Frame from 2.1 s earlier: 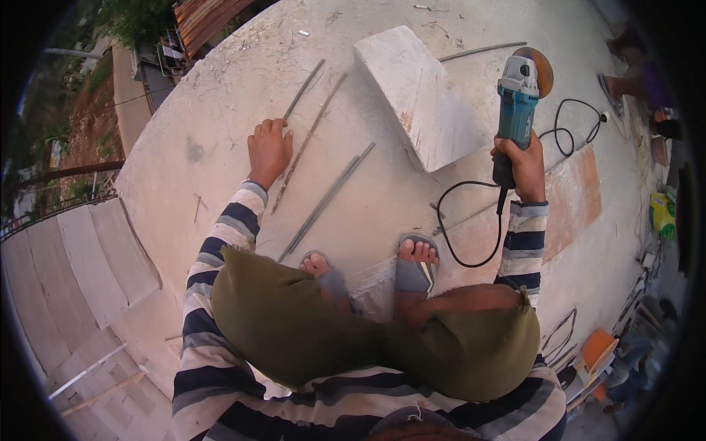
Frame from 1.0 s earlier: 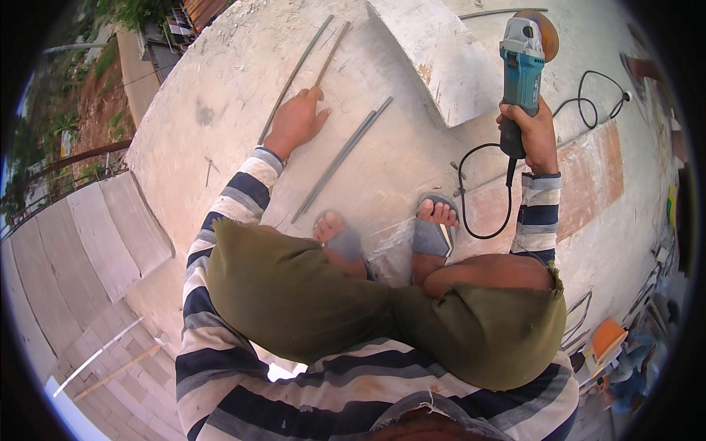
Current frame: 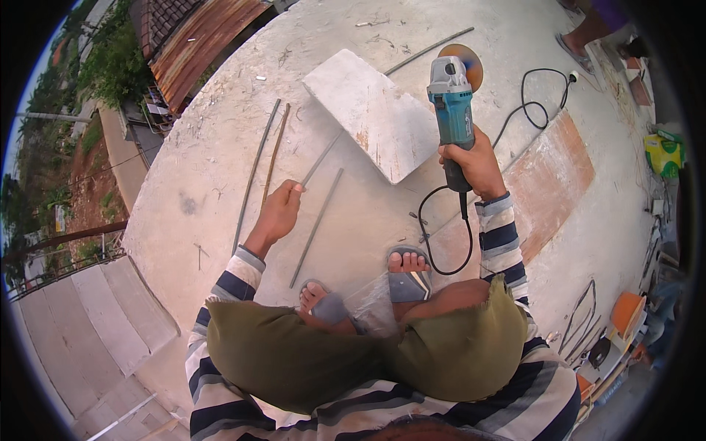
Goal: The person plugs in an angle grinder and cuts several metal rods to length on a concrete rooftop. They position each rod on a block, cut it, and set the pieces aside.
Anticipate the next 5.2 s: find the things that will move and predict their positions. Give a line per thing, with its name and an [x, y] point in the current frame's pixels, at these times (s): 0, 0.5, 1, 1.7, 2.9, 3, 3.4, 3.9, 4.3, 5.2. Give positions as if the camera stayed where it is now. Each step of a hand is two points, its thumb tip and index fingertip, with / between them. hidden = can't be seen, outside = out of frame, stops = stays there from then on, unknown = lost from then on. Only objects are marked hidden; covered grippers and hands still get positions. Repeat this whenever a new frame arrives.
teal angle grinder: [453, 112] [451, 109] [423, 101] [335, 53] [337, 48] stops
short gray metal rod: [307, 180] [282, 127] [350, 130] [356, 126] [354, 120] stops
left hand: [298, 191]/[301, 199] [278, 149]/[290, 152] [349, 144]/[351, 154] [351, 138]/[359, 153] [352, 139]/[365, 152] stops
right hand: [443, 147]/[447, 137] [438, 145]/[442, 131] [413, 136]/[419, 120] [332, 82]/[358, 63] [331, 75]/[364, 56] [330, 75]/[363, 57] [330, 74]/[363, 57] [328, 72]/[355, 62] [325, 70]/[349, 67] [324, 70]/[348, 67]

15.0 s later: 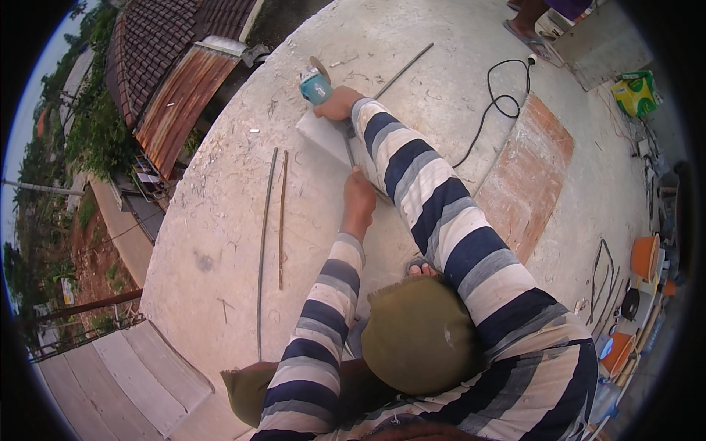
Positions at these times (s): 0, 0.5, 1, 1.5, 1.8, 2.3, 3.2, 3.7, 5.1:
teal angle grinder: [317, 90] [318, 90] [318, 90] [318, 89] [318, 90] [321, 90] [380, 89] [376, 102] [360, 94]
short gray metal rod: [350, 151] [351, 150] [351, 151] [351, 151] [351, 151] [353, 151] [306, 193] [291, 204] [291, 204]
short gray metal rod: hidden hidden hidden hidden hidden hidden [339, 244] [333, 258] [340, 161]
left hand: [355, 165]/[370, 178] [356, 164]/[370, 178] [355, 164]/[369, 178] [355, 164]/[370, 177] [355, 165]/[370, 178] [356, 166]/[371, 178] [310, 206]/[316, 220] [334, 257]/[324, 256] [343, 178]/[352, 186]
right hand: [317, 114]/[336, 107] [318, 115]/[338, 107] [317, 115]/[338, 107] [317, 115]/[337, 107] [317, 115]/[337, 108] [318, 116]/[336, 107] [373, 115]/[381, 104] [372, 123]/[377, 111] [360, 123]/[370, 109]

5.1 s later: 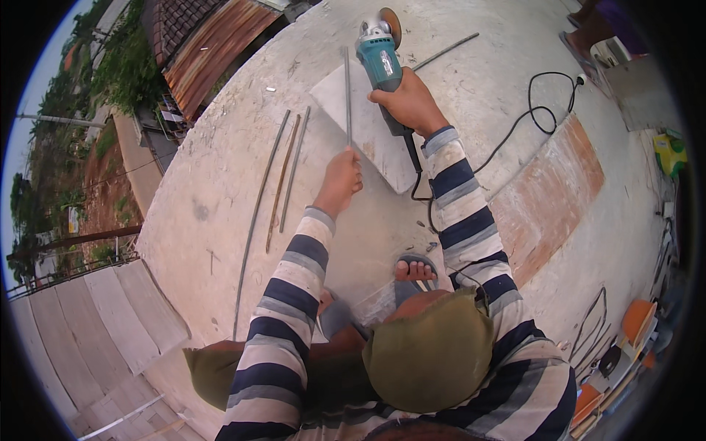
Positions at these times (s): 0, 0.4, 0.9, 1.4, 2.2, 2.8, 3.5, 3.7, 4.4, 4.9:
teal angle grinder: [382, 66] [328, 51] [326, 52] [328, 51] [330, 52] [327, 51] [338, 54] [339, 52] [337, 48] [329, 51]
short gray metal rod: [350, 132] [348, 128] [348, 128] [351, 125] [357, 123] [356, 123] [366, 120] [368, 118] [366, 117] [358, 122]
left hand: [349, 151]/[358, 160] [350, 143]/[356, 152] [353, 149]/[360, 153] [352, 140]/[360, 151] [358, 139]/[370, 150] [358, 139]/[370, 148] [368, 135]/[376, 143] [369, 134]/[378, 142] [368, 134]/[376, 144] [361, 137]/[370, 147]
right hand: [375, 97]/[391, 84] [324, 81]/[350, 62] [321, 79]/[350, 61] [322, 78]/[352, 60] [324, 77]/[352, 63] [321, 77]/[344, 70] [335, 75]/[354, 71] [336, 74]/[356, 69] [334, 73]/[352, 70] [324, 77]/[347, 71]

